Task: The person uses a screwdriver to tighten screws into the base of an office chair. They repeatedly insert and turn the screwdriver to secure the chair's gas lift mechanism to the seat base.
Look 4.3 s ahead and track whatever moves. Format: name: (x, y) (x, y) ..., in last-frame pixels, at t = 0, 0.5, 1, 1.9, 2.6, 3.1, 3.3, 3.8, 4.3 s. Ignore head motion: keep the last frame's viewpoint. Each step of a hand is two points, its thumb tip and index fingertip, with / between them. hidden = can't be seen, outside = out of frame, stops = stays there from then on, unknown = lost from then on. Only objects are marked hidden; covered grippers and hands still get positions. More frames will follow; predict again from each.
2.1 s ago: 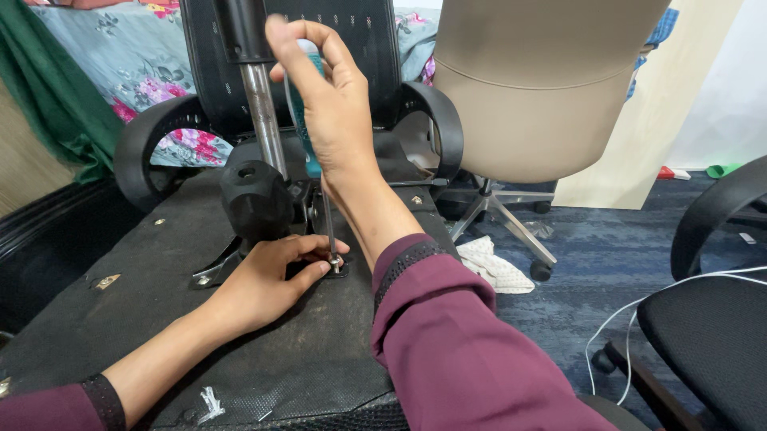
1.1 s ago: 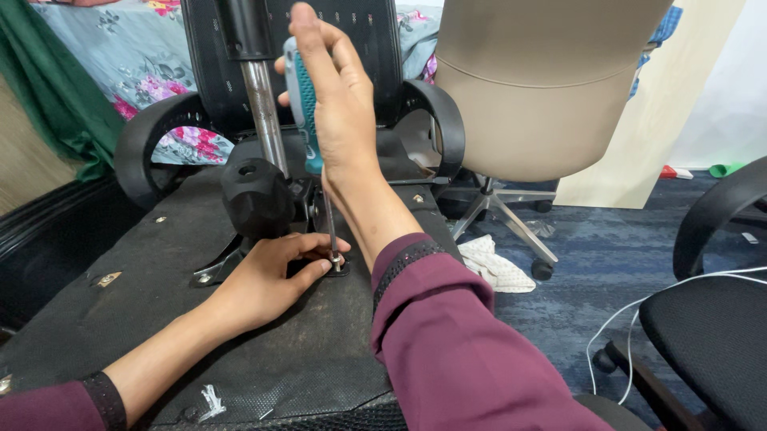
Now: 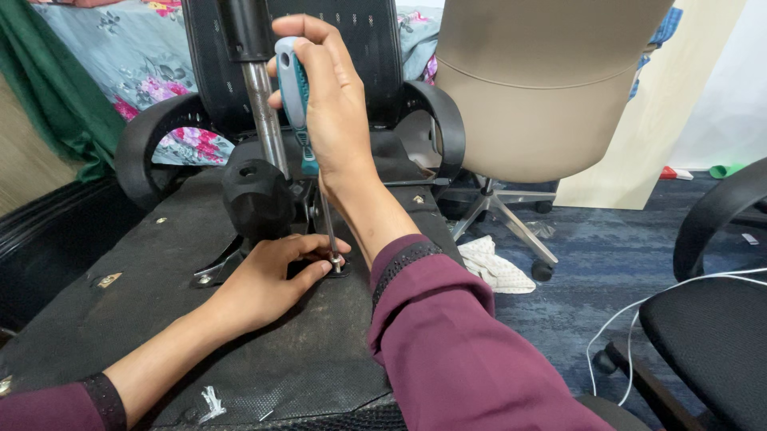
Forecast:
teal and grey screwdriver: (309, 162) (315, 161) (314, 162) (327, 158) (305, 162) (299, 163) (309, 161) stops
right hand: (300, 43)/(278, 25) (306, 28)/(283, 29) (306, 31)/(277, 24) (323, 33)/(325, 34) (287, 25)/(273, 33) (247, 30)/(261, 53) (286, 19)/(268, 45) (264, 39)/(254, 37) (269, 41)/(263, 39)

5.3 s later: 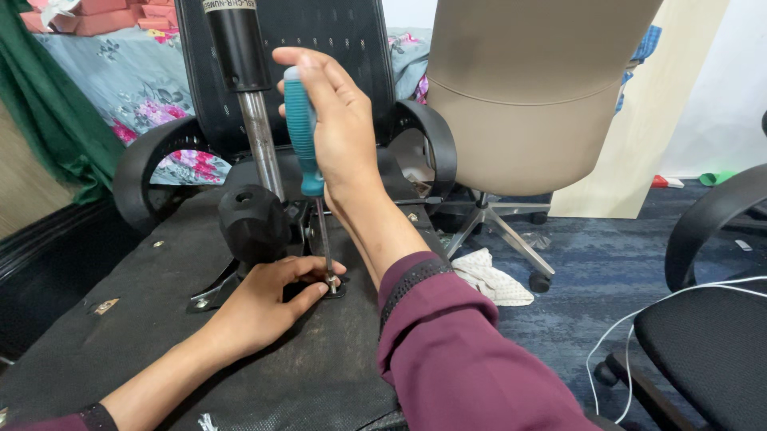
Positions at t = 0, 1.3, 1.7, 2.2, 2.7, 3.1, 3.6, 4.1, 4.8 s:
right hand: (306, 64)/(281, 61) (317, 64)/(290, 57) (318, 64)/(290, 54) (299, 68)/(291, 53) (287, 73)/(297, 53) (302, 71)/(282, 46) (288, 76)/(289, 53) (290, 61)/(290, 55) (310, 63)/(287, 51)

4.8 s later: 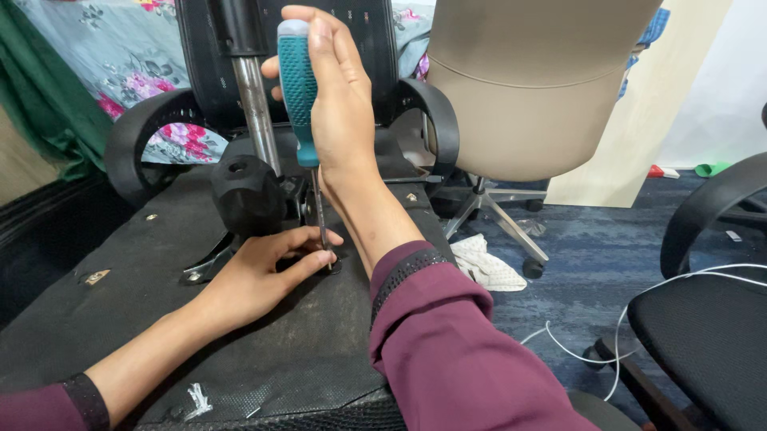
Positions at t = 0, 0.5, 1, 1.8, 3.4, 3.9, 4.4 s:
teal and grey screwdriver: (307, 153) (301, 156) (295, 155) (296, 150) (281, 160) (283, 161) (228, 142)
small silver screw: (328, 260) (329, 262) (333, 264) (346, 254) (330, 258) (332, 259) (306, 248)
left hand: (324, 256)/(334, 243) (325, 246)/(330, 248) (329, 245)/(330, 251) (340, 238)/(344, 242) (327, 242)/(331, 243) (330, 242)/(333, 242) (294, 235)/(294, 235)
right hand: (307, 26)/(284, 13) (296, 34)/(272, 14) (454, 176)/(459, 165) unknown

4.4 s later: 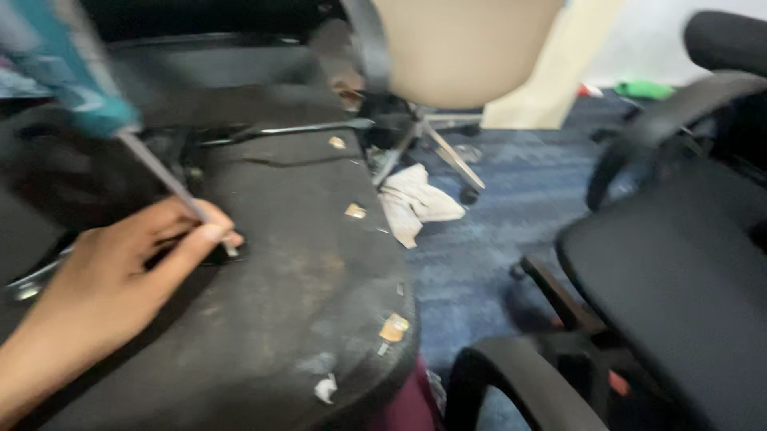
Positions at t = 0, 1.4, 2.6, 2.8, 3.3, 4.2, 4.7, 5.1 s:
teal and grey screwdriver: (102, 110) (195, 94) (246, 136) (241, 139) (234, 143) (231, 144) stops
small silver screw: (231, 251) (259, 279) (265, 258) stops
left hand: (213, 238)/(216, 234) (250, 277)/(251, 258) (274, 272)/(281, 245) (273, 272)/(281, 247) (267, 278)/(279, 252) (262, 272)/(274, 248) (271, 273)/(273, 251) (264, 272)/(272, 249)
right hand: (706, 273)/(708, 269) (116, 53)/(185, 10) outside outside outside outside outside outside

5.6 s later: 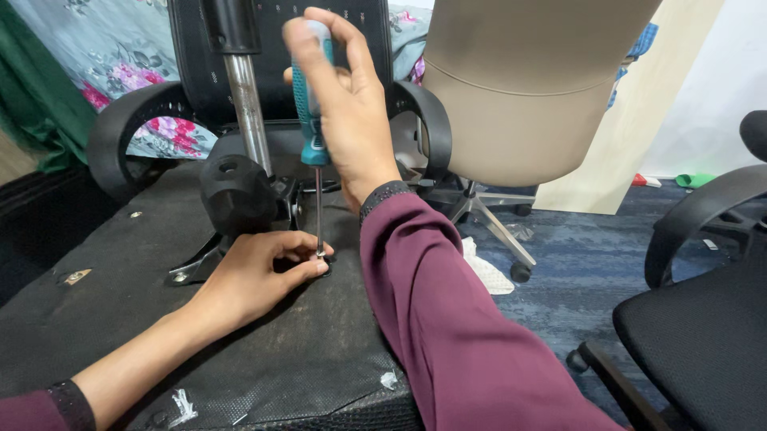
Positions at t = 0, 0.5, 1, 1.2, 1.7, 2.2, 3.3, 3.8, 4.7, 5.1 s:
teal and grey screwdriver: (315, 152) (318, 150) (307, 152) (311, 155) (356, 170) (379, 166) (378, 219) (357, 250) (348, 221) (362, 217)
small silver screw: (321, 256) (320, 256) (318, 255) (326, 256) (314, 237) (316, 243) (306, 236) (316, 242) stops
left hand: (325, 266)/(326, 252) (324, 265)/(320, 256) (323, 265)/(313, 256) (325, 265)/(317, 251) (314, 251)/(317, 245) (315, 259)/(324, 235) (302, 252)/(313, 231) (299, 250)/(308, 212) (200, 234)/(206, 227) (199, 232)/(206, 228)
right hand: (299, 43)/(304, 13) (307, 38)/(309, 14) (285, 50)/(290, 20) (292, 49)/(283, 33) (365, 49)/(347, 40) (382, 160)/(375, 153) (378, 195)/(375, 200) (317, 244)/(342, 235) (326, 225)/(345, 215) (340, 192)/(343, 203)

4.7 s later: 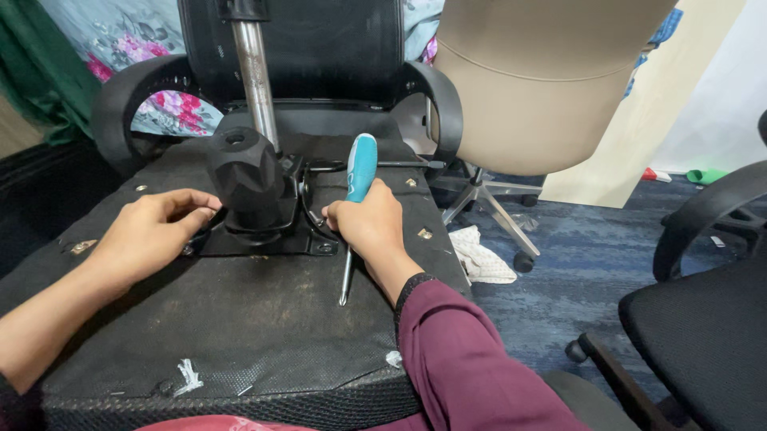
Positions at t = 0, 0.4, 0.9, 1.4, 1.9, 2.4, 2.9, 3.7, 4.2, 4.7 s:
teal and grey screwdriver: (355, 206) (369, 202) (385, 160) (347, 148) (328, 156) (316, 159) (320, 161) (306, 162) (328, 161) (329, 161)
left hand: (204, 214)/(209, 207) (203, 212)/(210, 208) (186, 170)/(175, 158) (296, 232)/(315, 200) (321, 227)/(328, 219) (324, 227)/(323, 221) (327, 232)/(323, 228) (328, 232)/(324, 227) (324, 226)/(328, 220) (327, 232)/(329, 218)
right hand: (332, 209)/(352, 200) (348, 175)/(350, 187) (379, 130)/(371, 144) (328, 128)/(335, 124) (304, 134)/(328, 126) (329, 134)/(303, 143) (338, 128)/(308, 142) (311, 135)/(296, 140) (353, 123)/(319, 150) (350, 127)/(316, 141)

